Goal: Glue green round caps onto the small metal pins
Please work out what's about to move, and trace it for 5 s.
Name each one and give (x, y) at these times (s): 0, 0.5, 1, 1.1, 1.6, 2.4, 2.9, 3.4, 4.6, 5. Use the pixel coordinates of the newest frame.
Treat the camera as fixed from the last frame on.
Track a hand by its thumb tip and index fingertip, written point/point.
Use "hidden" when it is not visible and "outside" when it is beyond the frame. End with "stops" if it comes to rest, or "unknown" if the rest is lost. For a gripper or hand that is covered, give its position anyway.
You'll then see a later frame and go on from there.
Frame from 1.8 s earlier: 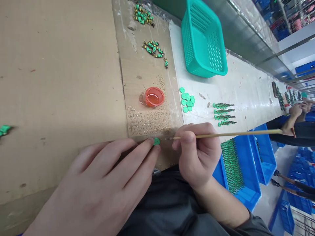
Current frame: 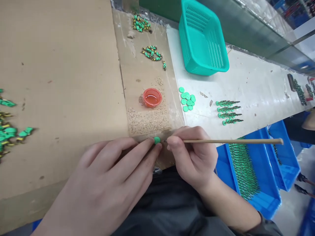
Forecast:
wooden glue applicator stick: (221, 142) (218, 139) (222, 137) (222, 134) (195, 177) (203, 173) (215, 186) hidden (196, 163) (211, 135)
green round cap: (157, 140) (158, 140) (158, 140) (157, 140) (149, 151) stops
left hand: (148, 170)/(157, 152) (146, 169)/(160, 150) (148, 165)/(162, 146) (149, 165)/(167, 147) (114, 170)/(123, 161) unknown
right hand: (165, 143)/(171, 151) (161, 139)/(168, 148) (165, 137)/(171, 143) (173, 132)/(174, 135) (170, 157)/(164, 156) (179, 154)/(175, 159) (183, 159)/(177, 168) unknown

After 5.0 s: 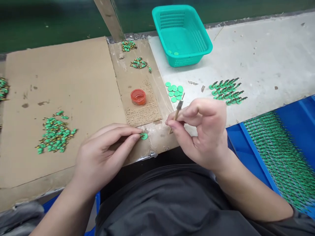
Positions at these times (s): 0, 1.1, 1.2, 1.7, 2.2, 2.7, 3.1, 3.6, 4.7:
wooden glue applicator stick: (177, 114) (161, 115) (160, 116) (139, 109) (161, 123) (188, 116) (183, 129) (230, 157) (173, 159)
green round cap: (144, 136) (146, 137) (146, 137) (145, 137) (144, 137) (144, 137) (133, 165) (217, 110) hidden
small green and gold pin: (140, 134) (145, 137) (145, 137) (144, 137) (142, 137) (141, 137) (122, 163) (226, 106) hidden
left hand: (139, 134)/(141, 135) (141, 136)/(146, 135) (141, 135)/(145, 134) (141, 135)/(143, 136) (142, 137)/(147, 138) (135, 136)/(141, 135) (120, 162)/(134, 151) (230, 108)/(214, 110) (183, 155)/(175, 150)
right hand: (172, 122)/(174, 127) (143, 129)/(149, 137) (142, 130)/(148, 138) (138, 130)/(139, 137) (142, 136)/(143, 142) (162, 124)/(169, 130) (163, 137)/(166, 145) (215, 161)/(210, 164) (173, 163)/(170, 167)

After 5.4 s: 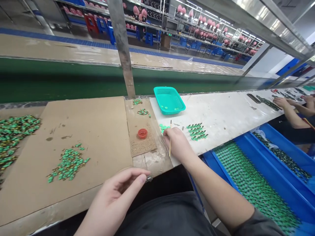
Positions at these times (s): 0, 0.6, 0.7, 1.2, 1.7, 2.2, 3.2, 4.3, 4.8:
wooden glue applicator stick: (170, 139) (170, 138) (173, 144) (180, 159) (175, 131) (159, 119) (157, 119) (168, 142) (172, 152)
green round cap: hidden hidden (161, 143) (153, 160) (147, 156) (149, 160) (150, 161) (149, 158) (149, 158)
left hand: (148, 174)/(148, 176) (128, 176)/(130, 176) (128, 176)/(129, 175) (147, 163)/(151, 162) (146, 168)/(149, 161) (141, 178)/(149, 170) (142, 179)/(150, 170) (139, 180)/(149, 167) (141, 179)/(152, 165)
right hand: (164, 135)/(163, 138) (165, 136)/(165, 139) (163, 142)/(161, 144) (168, 145)/(161, 148) (161, 129)/(155, 132) (140, 126)/(146, 134) (139, 128)/(143, 135) (148, 146)/(151, 151) (151, 154)/(152, 159)

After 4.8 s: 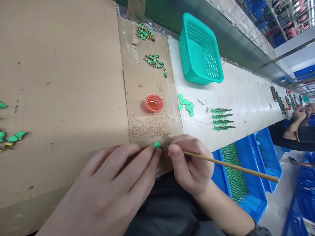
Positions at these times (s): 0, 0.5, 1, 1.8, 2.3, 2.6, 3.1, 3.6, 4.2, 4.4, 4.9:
wooden glue applicator stick: (220, 163) (215, 159) (213, 158) (225, 77) (189, 75) (187, 75) (250, 97) (215, 159) (211, 157) (211, 157) (209, 149)
left hand: (142, 177)/(160, 157) (149, 180)/(160, 156) (148, 180)/(159, 158) (147, 177)/(157, 161) (148, 176)/(156, 160) (146, 176)/(155, 162) (147, 174)/(157, 159) (147, 177)/(158, 159) (146, 178)/(159, 161) (147, 177)/(158, 159) (150, 173)/(160, 155)
right hand: (169, 148)/(171, 159) (165, 148)/(168, 158) (164, 148)/(168, 158) (166, 81)/(172, 103) (152, 83)/(160, 100) (151, 83)/(159, 99) (179, 92)/(181, 113) (165, 148)/(169, 161) (163, 147)/(167, 160) (163, 146)/(168, 159) (164, 145)/(171, 157)

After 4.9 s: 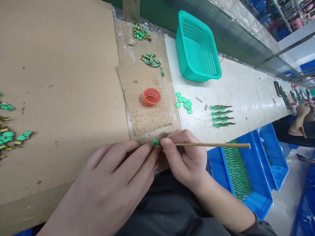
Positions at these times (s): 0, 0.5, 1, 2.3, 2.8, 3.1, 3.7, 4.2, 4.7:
wooden glue applicator stick: (205, 145) (217, 142) (232, 144) (221, 174) (223, 197) (222, 193) (227, 182) (220, 177) (210, 160)
small green and gold pin: hidden hidden hidden hidden (164, 219) (166, 196) (171, 183) (170, 180) (139, 169)
right hand: (161, 142)/(168, 153) (175, 137)/(177, 148) (201, 139)/(196, 148) (204, 157)/(182, 155) (161, 218)/(164, 196) (167, 199)/(174, 189) (171, 224)/(189, 180) (169, 192)/(186, 175) (181, 149)/(184, 144)

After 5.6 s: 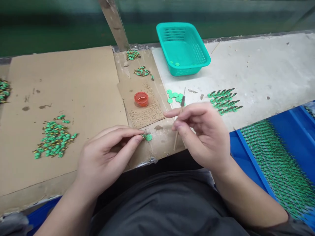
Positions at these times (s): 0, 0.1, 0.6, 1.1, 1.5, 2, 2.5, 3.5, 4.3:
wooden glue applicator stick: (180, 119) (189, 113) (184, 114) (182, 115) (184, 116) (172, 115) (157, 110) (165, 106) (178, 106)
small green and gold pin: (144, 136) (145, 136) (148, 135) (149, 135) (150, 137) hidden hidden (150, 139) (149, 138)
left hand: (141, 135)/(145, 136) (142, 136)/(146, 137) (146, 135)/(148, 136) (148, 137)/(150, 137) (148, 137)/(148, 137) (149, 138)/(149, 136) (148, 138)/(149, 139) stops
right hand: (177, 122)/(175, 120) (178, 120)/(191, 115) (173, 125)/(171, 128) (170, 130)/(168, 135) (161, 133)/(163, 141) (150, 137)/(152, 140) (146, 136)/(143, 137) (143, 134)/(154, 137) (151, 131)/(159, 137)

